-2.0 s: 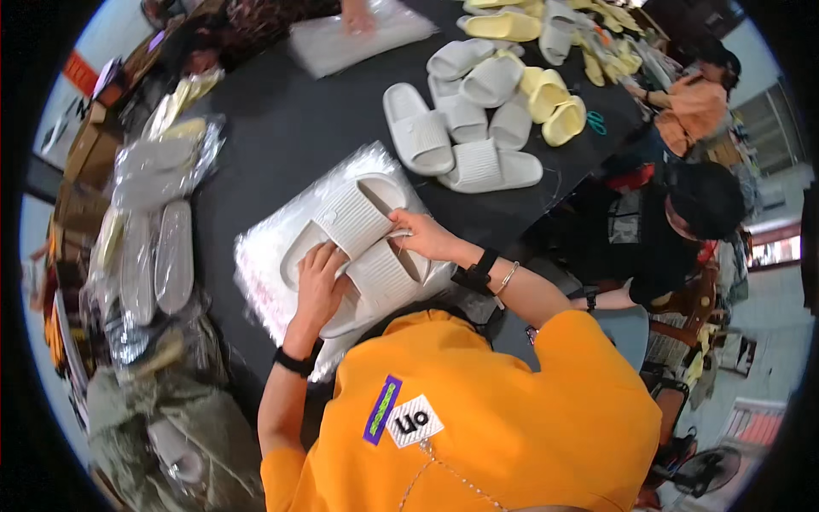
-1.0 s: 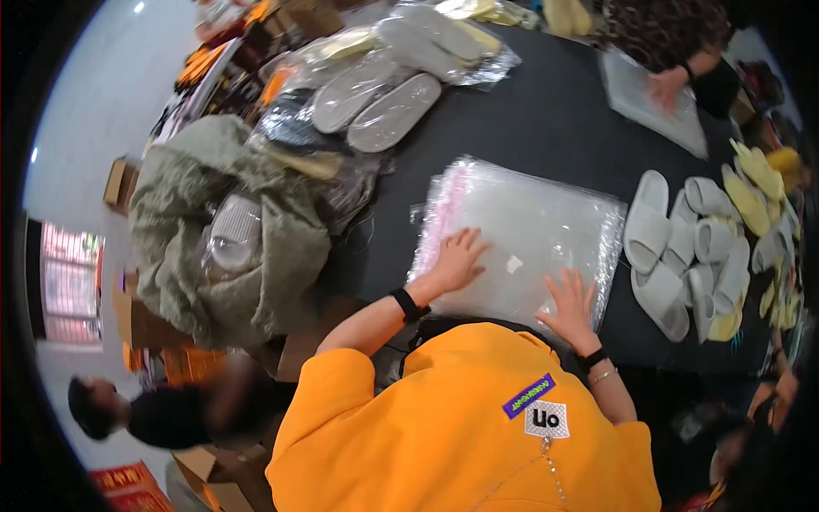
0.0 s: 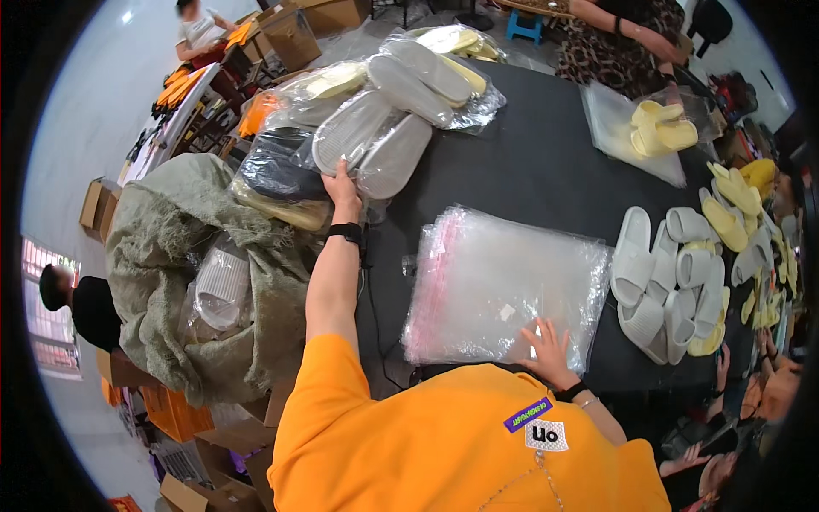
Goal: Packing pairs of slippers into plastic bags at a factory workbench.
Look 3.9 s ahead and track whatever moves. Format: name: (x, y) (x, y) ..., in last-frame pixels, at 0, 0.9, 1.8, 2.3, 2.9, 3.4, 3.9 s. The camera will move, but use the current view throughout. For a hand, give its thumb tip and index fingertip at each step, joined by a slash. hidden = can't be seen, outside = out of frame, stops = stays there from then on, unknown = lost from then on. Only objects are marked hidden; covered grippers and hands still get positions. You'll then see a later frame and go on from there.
pair of grey slippers: (372, 143) (485, 286) (492, 287) (504, 286) (431, 267) (431, 187) (540, 284)
left hand: (342, 158)/(331, 156) (425, 239)/(430, 231) (424, 251)/(432, 239) (471, 285)/(493, 271) (410, 266)/(416, 253) (412, 187)/(412, 168) (520, 281)/(530, 273)
right hand: (520, 363)/(526, 332) (551, 327)/(553, 314) (553, 323)/(547, 326) (567, 320)/(560, 321) (579, 320)/(576, 322) (576, 315)/(576, 318) (558, 348)/(559, 344)

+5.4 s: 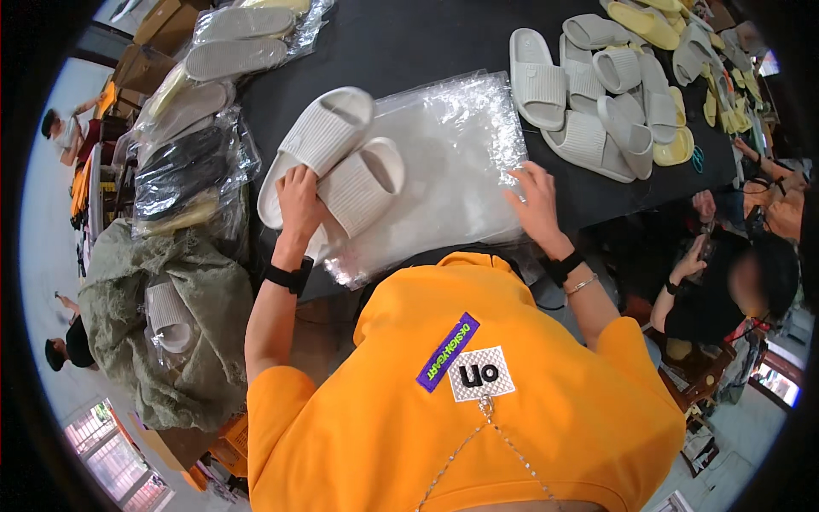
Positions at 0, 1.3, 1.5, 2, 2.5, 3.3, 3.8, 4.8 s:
pair of grey slippers: (168, 316) (168, 316) (168, 316) (181, 297) (142, 283) (431, 125) (424, 122) (431, 171)
left hand: (314, 188)/(316, 176) (315, 193)/(310, 183) (226, 233)/(218, 225) (179, 316)/(178, 324) (176, 293)/(168, 281) (349, 162)/(347, 148) (333, 134)/(321, 122) (307, 187)/(325, 162)
right hand: (509, 194)/(510, 170) (469, 178)/(461, 161) (469, 188)/(461, 174) (466, 200)/(457, 189) (451, 201)/(441, 187) (491, 146)/(486, 147) (497, 145)/(493, 147) (490, 152)/(497, 134)

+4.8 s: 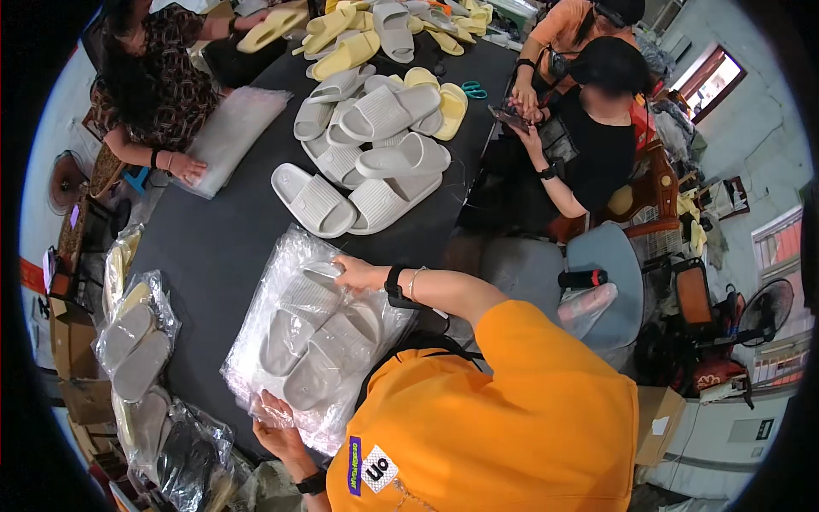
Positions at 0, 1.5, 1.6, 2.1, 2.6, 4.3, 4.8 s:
pair of grey slippers: (317, 335) (317, 332) (312, 332) (309, 328) (286, 397) (280, 370) (282, 374)
left hand: (261, 419)/(256, 394) (311, 358)/(304, 341) (301, 362)/(291, 345) (303, 361)/(292, 346) (286, 413)/(277, 403) (278, 383)/(274, 373) (284, 381)/(275, 373)
right hand: (336, 283)/(331, 263) (328, 277)/(331, 263) (334, 280)/(334, 273) (346, 283)/(348, 286) (362, 268)/(367, 273) (319, 270)/(322, 264) (283, 289)/(289, 289)

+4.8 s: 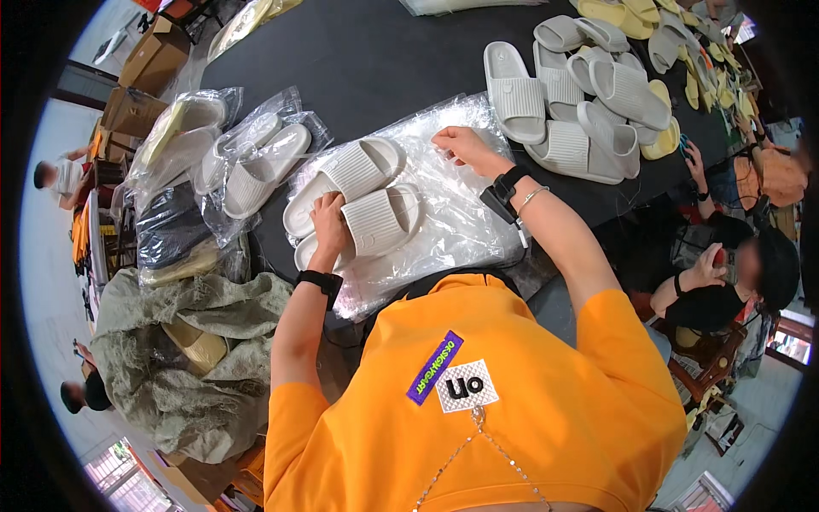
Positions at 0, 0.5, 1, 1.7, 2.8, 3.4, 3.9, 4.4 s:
pair of grey slippers: (356, 205) (356, 202) (356, 203) (355, 203) (429, 175) (409, 213) (386, 215) (400, 207)
left hand: (348, 211)/(347, 198) (347, 211)/(346, 198) (346, 211)/(347, 199) (349, 211)/(348, 200) (418, 180)/(427, 167) (402, 220)/(409, 206) (374, 221)/(381, 209) (388, 217)/(389, 208)
right hand: (431, 139)/(433, 143) (426, 177)/(432, 165) (434, 167)/(433, 157) (451, 119)/(450, 115) (501, 223)/(500, 213) (497, 229)/(494, 213) (491, 219)/(484, 196) (467, 204)/(475, 176)

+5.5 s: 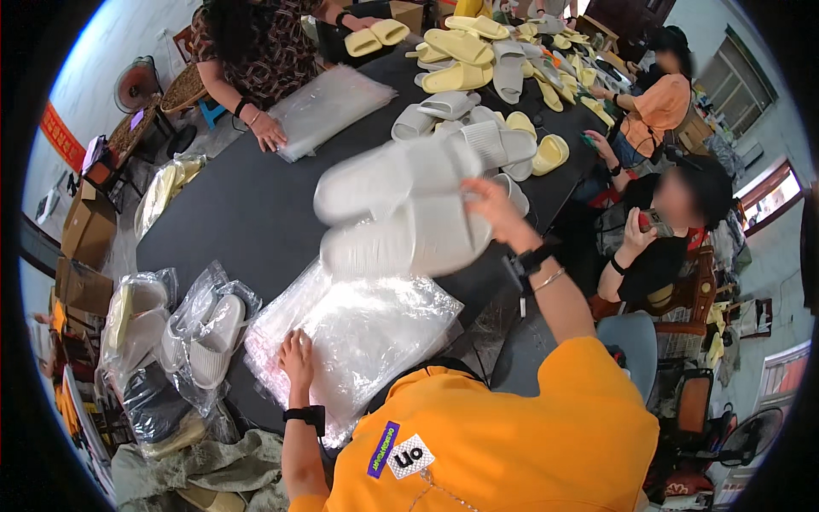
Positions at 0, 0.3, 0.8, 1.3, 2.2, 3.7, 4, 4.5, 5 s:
pair of grey slippers: (409, 205) (459, 110) (475, 143) stops
stack of clear plastic bags: (354, 333) (354, 333) (354, 333) (350, 329) (339, 341) stops
left hand: (308, 342)/(298, 331) (316, 348)/(302, 332) (318, 344)/(286, 313) (288, 338)/(259, 327) (272, 356)/(249, 358) (328, 304)/(306, 279) (369, 389)/(346, 358) (373, 408)/(347, 378) (372, 411)/(351, 379)
right hand: (463, 206)/(458, 183) (454, 171)/(477, 141) (408, 298)/(401, 282) (427, 287)/(417, 265) (396, 305)/(398, 272) (398, 359)/(373, 334) (403, 365)/(381, 343) (410, 370)/(383, 339) (419, 367)/(389, 334)

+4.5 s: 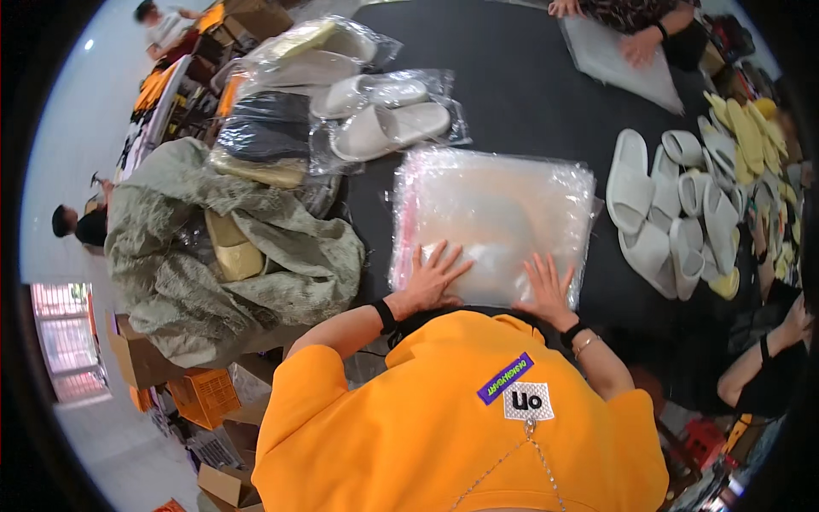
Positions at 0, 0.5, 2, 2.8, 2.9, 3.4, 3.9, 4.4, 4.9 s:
bagged pair of grey slippers: (381, 116) (381, 116) (402, 117) (417, 131) (442, 147) (461, 172) (457, 166) (483, 237) (487, 239)
left hand: (461, 304)/(470, 262) (454, 304)/(472, 267) (357, 120)/(356, 123) (366, 164)/(378, 152) (428, 203)/(439, 196) (418, 147)/(412, 129) (448, 159)/(440, 153) (453, 200)/(453, 205) (461, 242)/(464, 240)

